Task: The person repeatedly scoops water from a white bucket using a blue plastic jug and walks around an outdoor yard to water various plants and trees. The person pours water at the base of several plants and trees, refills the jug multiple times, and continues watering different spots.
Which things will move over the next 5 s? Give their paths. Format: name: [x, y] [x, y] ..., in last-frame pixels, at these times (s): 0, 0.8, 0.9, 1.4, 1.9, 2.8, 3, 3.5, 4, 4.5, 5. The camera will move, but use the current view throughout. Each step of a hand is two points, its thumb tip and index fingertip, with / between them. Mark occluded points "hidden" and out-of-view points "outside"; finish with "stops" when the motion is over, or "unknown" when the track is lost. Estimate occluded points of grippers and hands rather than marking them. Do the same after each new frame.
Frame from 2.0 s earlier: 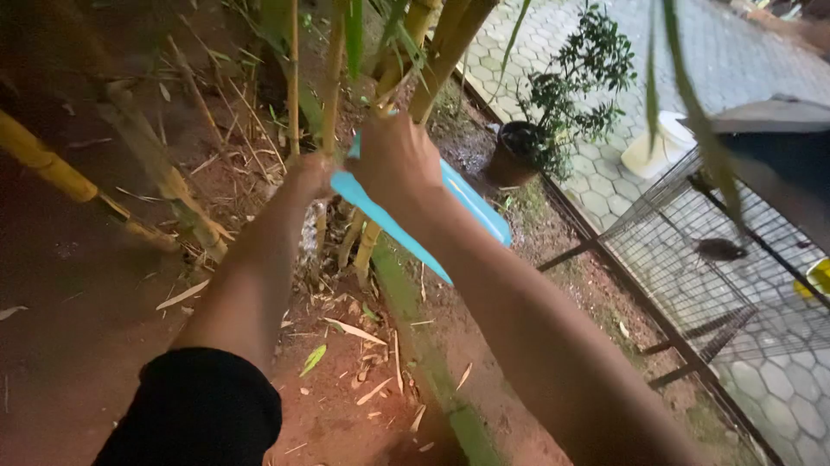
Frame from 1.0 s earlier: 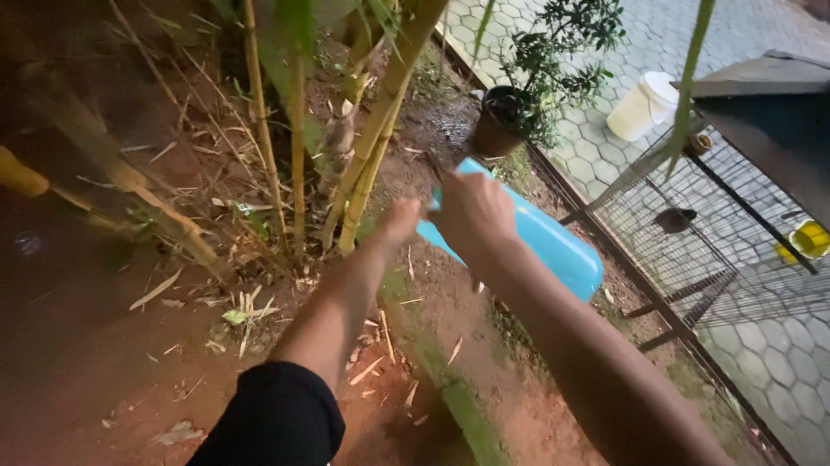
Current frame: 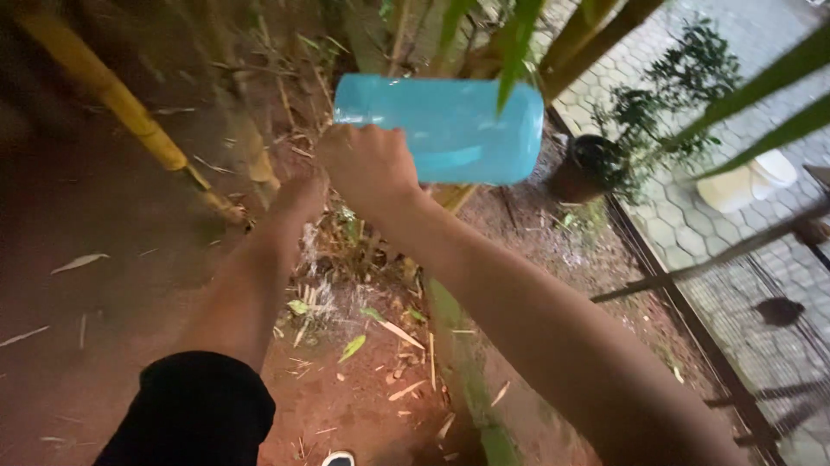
blue plastic jug: [438, 129] [342, 372] [291, 425] outside hidden hidden hidden hidden hidden hidden hidden
left hand: [319, 199]/[320, 199] [271, 349]/[263, 335] [253, 402]/[244, 355] outside unknown
right hand: [342, 155]/[344, 159] [307, 413]/[348, 348] outside/[328, 389] outside unknown

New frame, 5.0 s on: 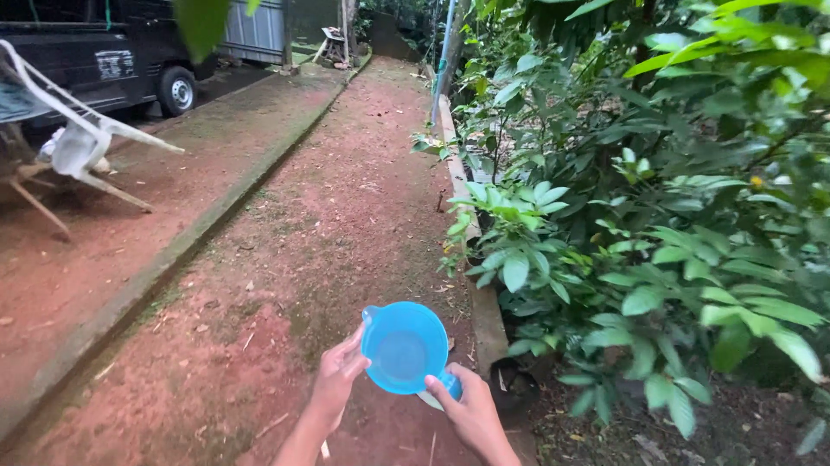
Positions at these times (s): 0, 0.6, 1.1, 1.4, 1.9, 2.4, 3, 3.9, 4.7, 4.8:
blue plastic jug: [405, 348] [343, 232] [294, 196] [245, 208] [86, 184] outside outside outside outside outside
left hand: [372, 361]/[368, 326] [321, 243]/[317, 226] [282, 215]/[265, 205] [236, 230]/[213, 226] [81, 206]/[46, 204] outside outside outside outside outside
right hand: [426, 380]/[445, 396] [361, 244]/[373, 253] [315, 196]/[324, 200] [269, 202]/[280, 204] [117, 176]/[129, 179] outside/[4, 176] outside outside outside outside

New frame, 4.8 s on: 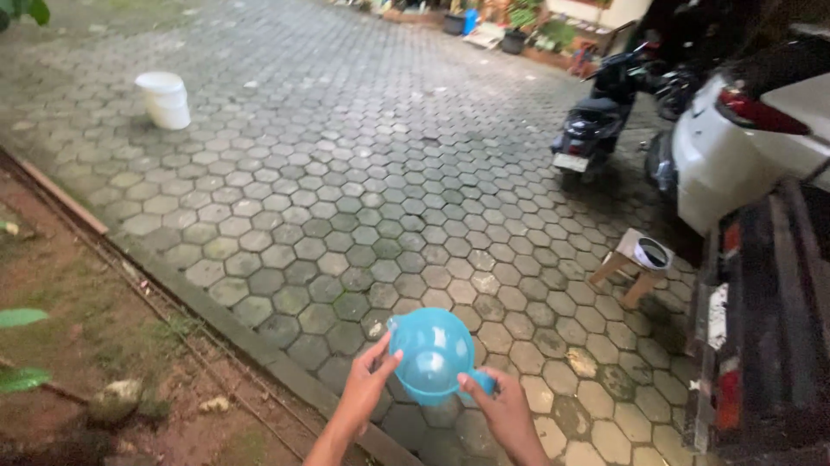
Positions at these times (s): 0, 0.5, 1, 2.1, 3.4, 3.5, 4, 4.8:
blue plastic jug: [432, 356] [387, 265] [338, 186] [298, 113] [208, 29] [204, 26] [183, 19] [160, 17]
left hand: [400, 353]/[393, 331] [364, 266]/[355, 257] [319, 189]/[311, 185] [286, 119]/[278, 118] [199, 33]/[191, 33] [195, 30]/[186, 30] [174, 21]/[167, 22] [153, 20]/[145, 22]
right hand: [459, 375]/[465, 395] [411, 275]/[420, 286] [355, 196]/[363, 203] [311, 113]/[319, 117] [221, 29]/[226, 33] [216, 27]/[223, 31] [194, 21]/[201, 25] [169, 14]/[173, 19]

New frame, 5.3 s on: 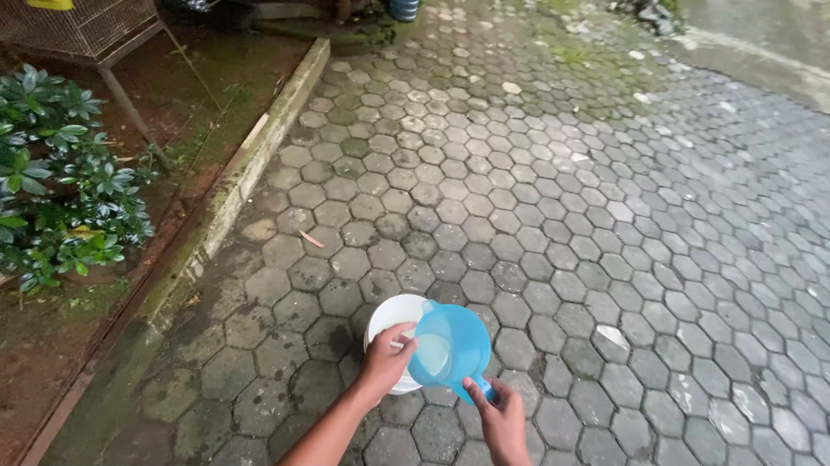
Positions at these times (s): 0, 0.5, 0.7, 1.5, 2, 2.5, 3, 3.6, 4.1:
blue plastic jug: [450, 347] [436, 303] [432, 292] [416, 318] [412, 331] [403, 343] [399, 351] stops
left hand: [415, 341]/[417, 324] [378, 313]/[381, 312] [380, 310]/[382, 307] [389, 342]/[382, 324] [388, 328]/[389, 300] [387, 306]/[397, 297] stops
right hand: [464, 379]/[481, 406] [445, 323]/[440, 336] [437, 309]/[433, 324] [413, 324]/[416, 338] [416, 332]/[416, 343] [411, 333]/[414, 344] [409, 336]/[414, 344] stops

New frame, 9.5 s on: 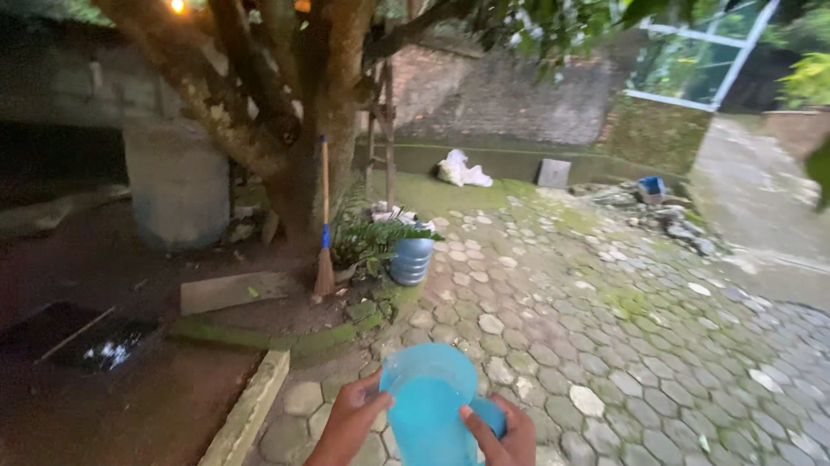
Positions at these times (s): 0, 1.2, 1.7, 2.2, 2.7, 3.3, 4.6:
blue plastic jug: [432, 405] [352, 238] [347, 192] [343, 196] [330, 146] [325, 123] [329, 118]
left hand: [391, 393]/[381, 368] [331, 226]/[328, 231] [331, 188]/[334, 188] [323, 201]/[329, 204] [323, 177]/[316, 183] [326, 156]/[325, 156] [329, 161]/[331, 151]
right hand: [464, 404]/[478, 403] [367, 236]/[379, 244] [356, 192]/[366, 198] [351, 184]/[366, 187] [325, 137]/[335, 140] [318, 111]/[329, 115] [324, 105]/[333, 109]

